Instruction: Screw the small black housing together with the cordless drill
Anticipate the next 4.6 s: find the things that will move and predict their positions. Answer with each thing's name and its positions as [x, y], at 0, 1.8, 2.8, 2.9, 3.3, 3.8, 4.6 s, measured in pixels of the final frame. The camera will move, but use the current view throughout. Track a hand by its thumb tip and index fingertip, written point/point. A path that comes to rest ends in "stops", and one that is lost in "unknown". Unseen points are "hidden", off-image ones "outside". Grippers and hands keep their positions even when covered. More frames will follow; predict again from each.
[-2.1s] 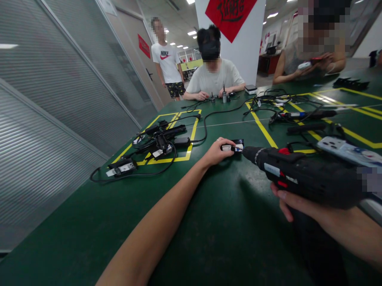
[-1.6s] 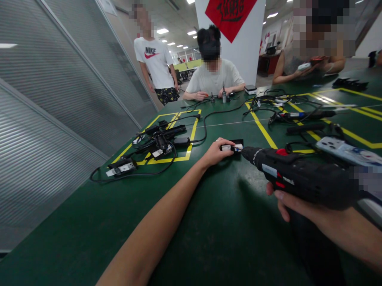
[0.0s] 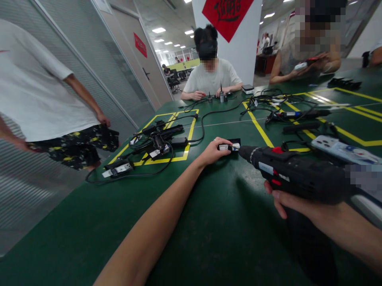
right hand: [268, 191]/[268, 189] [271, 191]/[269, 188] [274, 190]/[281, 210] [274, 190]/[282, 212] [273, 188]/[283, 211] [274, 189]/[286, 214] [273, 190]/[282, 212]

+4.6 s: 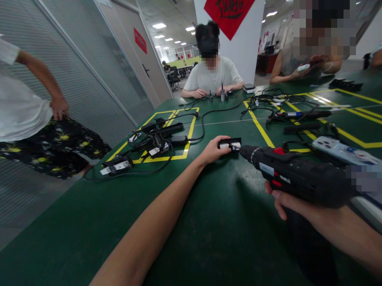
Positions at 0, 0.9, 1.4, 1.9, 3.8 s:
right hand: [274, 190]/[283, 213] [270, 190]/[272, 202] [271, 192]/[270, 199] [269, 188]/[270, 200] unknown

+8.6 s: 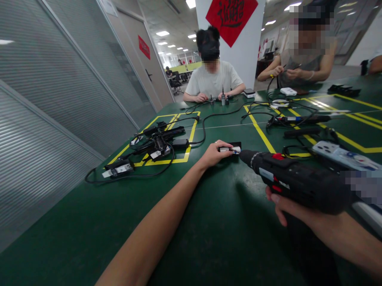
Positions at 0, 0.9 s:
right hand: [275, 196]/[271, 205] [272, 195]/[280, 215]

